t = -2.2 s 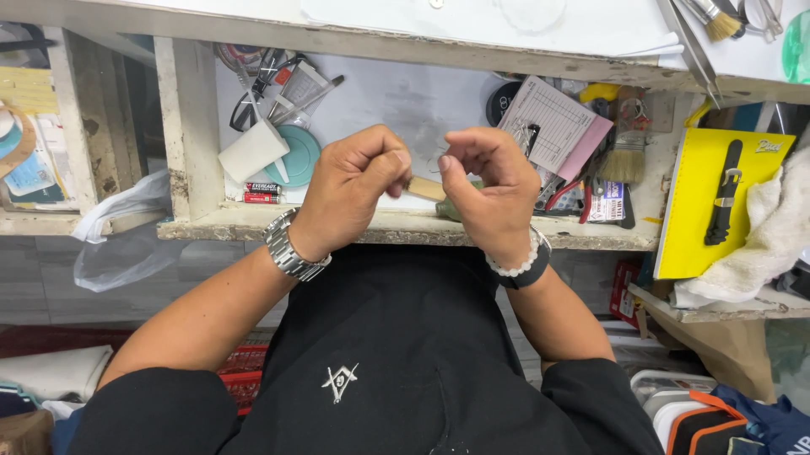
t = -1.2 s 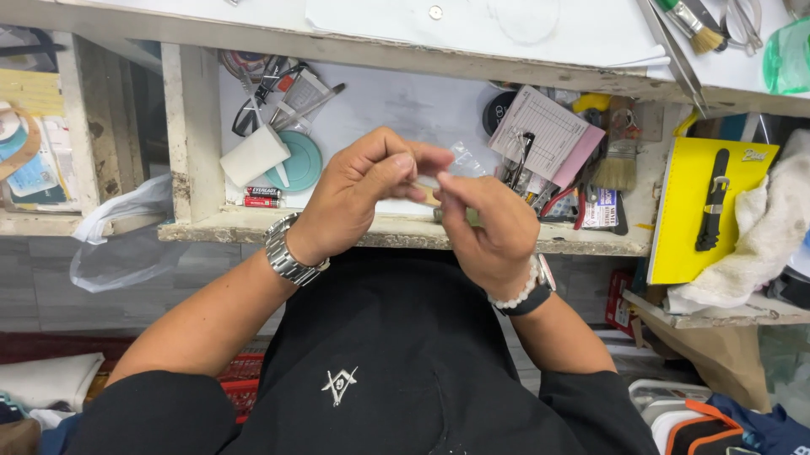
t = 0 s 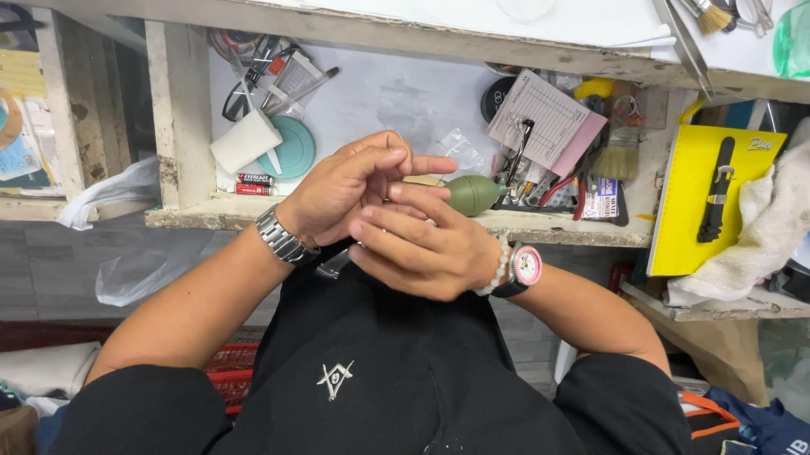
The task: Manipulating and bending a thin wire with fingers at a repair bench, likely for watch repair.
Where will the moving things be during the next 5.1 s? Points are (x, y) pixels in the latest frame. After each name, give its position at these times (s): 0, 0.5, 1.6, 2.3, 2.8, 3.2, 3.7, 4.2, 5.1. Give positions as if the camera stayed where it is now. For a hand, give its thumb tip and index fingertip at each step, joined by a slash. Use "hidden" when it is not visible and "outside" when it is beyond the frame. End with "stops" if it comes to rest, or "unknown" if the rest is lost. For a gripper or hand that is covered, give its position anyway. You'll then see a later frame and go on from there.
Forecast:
thin coiled metal wire (watch mainspring): (334, 263) hidden hidden hidden (466, 240) (417, 244) (429, 239) (454, 247) (456, 249)
left hand: (404, 150)/(394, 172) (413, 168)/(413, 186) (404, 168)/(403, 189) (406, 161)/(407, 184) (405, 165)/(407, 189) (402, 163)/(404, 185) (400, 163)/(403, 184) stops
right hand: (370, 241)/(360, 243) (434, 154)/(421, 162) (443, 147)/(437, 142) (435, 150)/(434, 131) (433, 148)/(431, 151) (415, 152)/(408, 159) (418, 151)/(414, 145) (424, 149)/(423, 149) (423, 149)/(413, 146)

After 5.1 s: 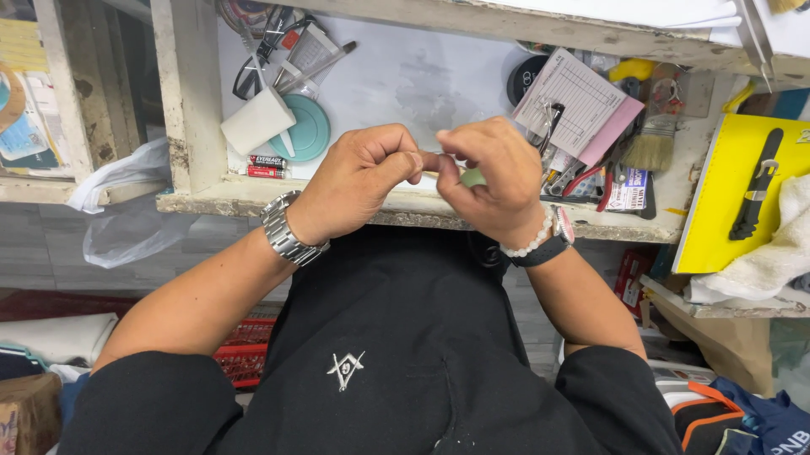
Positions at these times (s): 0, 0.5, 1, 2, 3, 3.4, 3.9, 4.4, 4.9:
thin coiled metal wire (watch mainspring): (481, 250) (480, 243) (490, 240) hidden (462, 153) (449, 147) (454, 140) (490, 126) (488, 123)
left hand: (419, 159)/(423, 178) (418, 163)/(418, 184) (419, 156)/(416, 179) (420, 104)/(416, 142) (453, 142)/(453, 158) (443, 141)/(429, 163) (450, 132)/(427, 155) (461, 92)/(453, 89) outside
right hand: (449, 141)/(440, 139) (453, 142)/(454, 146) (454, 143)/(455, 128) (450, 140)/(452, 161) (469, 154)/(461, 150) (454, 149)/(453, 142) (462, 154)/(462, 146) (488, 129)/(483, 130) (488, 142)/(499, 159)

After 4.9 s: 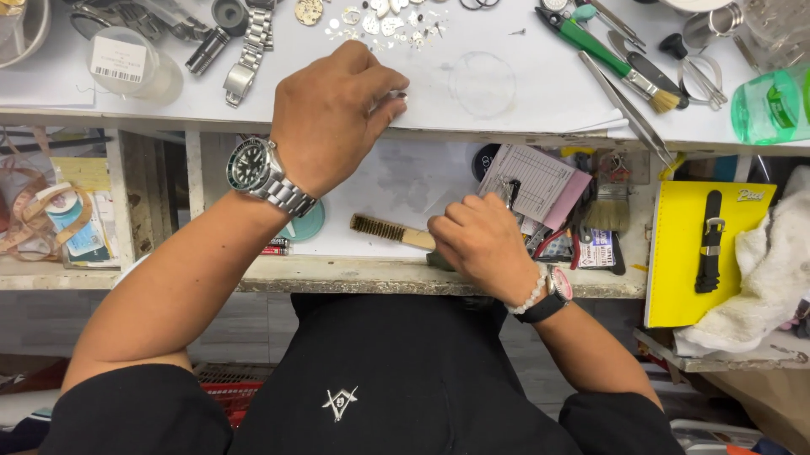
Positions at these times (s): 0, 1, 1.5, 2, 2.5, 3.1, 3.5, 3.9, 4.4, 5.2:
thin coiled metal wire (watch mainspring): (435, 209) (431, 206) (435, 207) (430, 203) (401, 203) (416, 200) (414, 199) (412, 199) (412, 197) (401, 224)
small round metal watch barrel: (402, 95) hidden hidden hidden hidden hidden hidden (385, 219) (389, 220) hidden
right hand: (441, 222)/(450, 236) (431, 213)/(433, 224) (439, 206)/(441, 218) (437, 197)/(440, 208) (446, 189)/(441, 217) (409, 213)/(407, 218) (413, 214)/(407, 215) (410, 212)/(404, 213) (407, 217)/(401, 215) (409, 226)/(398, 224)

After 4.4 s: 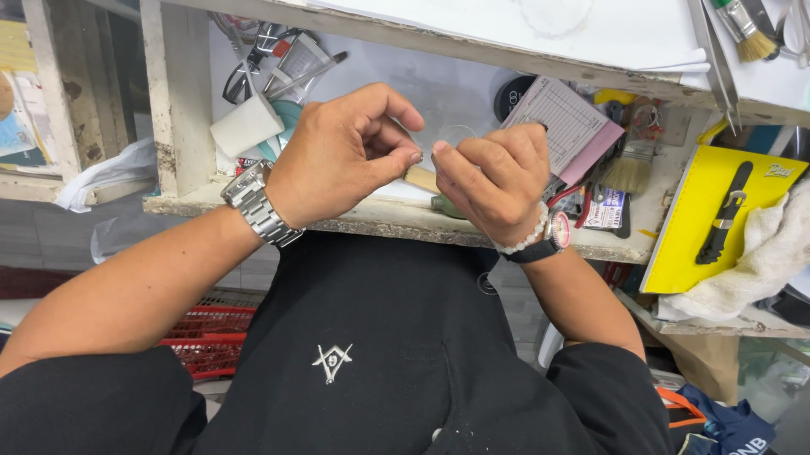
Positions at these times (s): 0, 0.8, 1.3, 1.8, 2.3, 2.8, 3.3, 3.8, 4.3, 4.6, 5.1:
thin coiled metal wire (watch mainspring): (449, 130) (431, 163) (450, 155) (427, 161) (404, 89) (451, 258) (442, 261) (416, 139) (418, 138) (417, 139) (419, 151)
small round metal watch barrel: (416, 155) hidden hidden hidden hidden hidden (410, 145) (415, 137) (418, 136) (417, 138) (419, 151)
left hand: (412, 156)/(421, 130) (391, 152)/(402, 168) (411, 166)/(403, 175) (400, 158)/(392, 167) (388, 139)/(386, 164) (408, 137)/(385, 162) (400, 139)/(362, 139) (404, 137)/(361, 152) (406, 137)/(366, 168) (404, 139)/(371, 174) (418, 152)/(408, 139)
right hand: (439, 154)/(434, 152) (439, 166)/(428, 162) (445, 148)/(441, 136) (432, 169)/(432, 167) (436, 167)/(424, 158) (422, 148)/(416, 141) (421, 147)/(422, 147) (412, 144)/(419, 126) (415, 145)/(426, 128) (416, 145)/(427, 128) (415, 158)/(423, 144)

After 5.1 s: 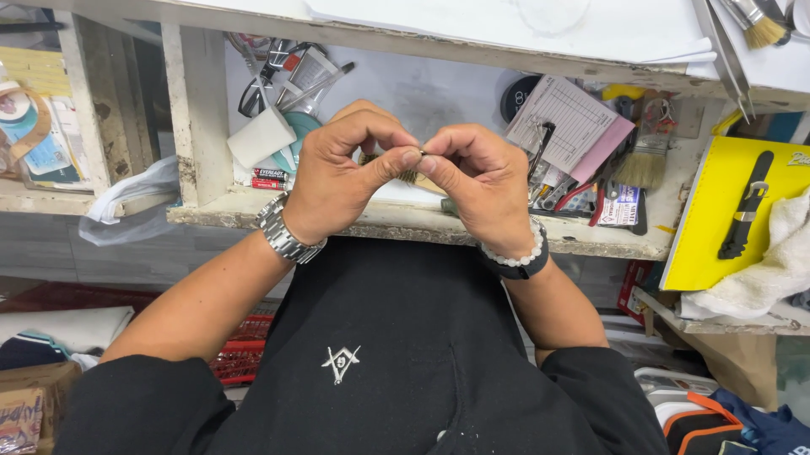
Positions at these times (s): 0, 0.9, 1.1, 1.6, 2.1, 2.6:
thin coiled metal wire (watch mainspring): (421, 152) (418, 145) (430, 129) (416, 143) (385, 142) (388, 149)
small round metal watch barrel: (421, 152) (428, 137) (438, 126) (427, 138) (411, 144) (402, 150)
left hand: (420, 153)/(409, 140) (414, 149)/(410, 140) (429, 175)/(430, 162) (415, 143)/(426, 134) (400, 142)/(408, 140) (392, 145)/(396, 140)
right hand: (418, 159)/(425, 145) (429, 139)/(428, 138) (437, 131)/(438, 130) (428, 142)/(428, 144) (414, 150)/(420, 148) (406, 156)/(411, 154)

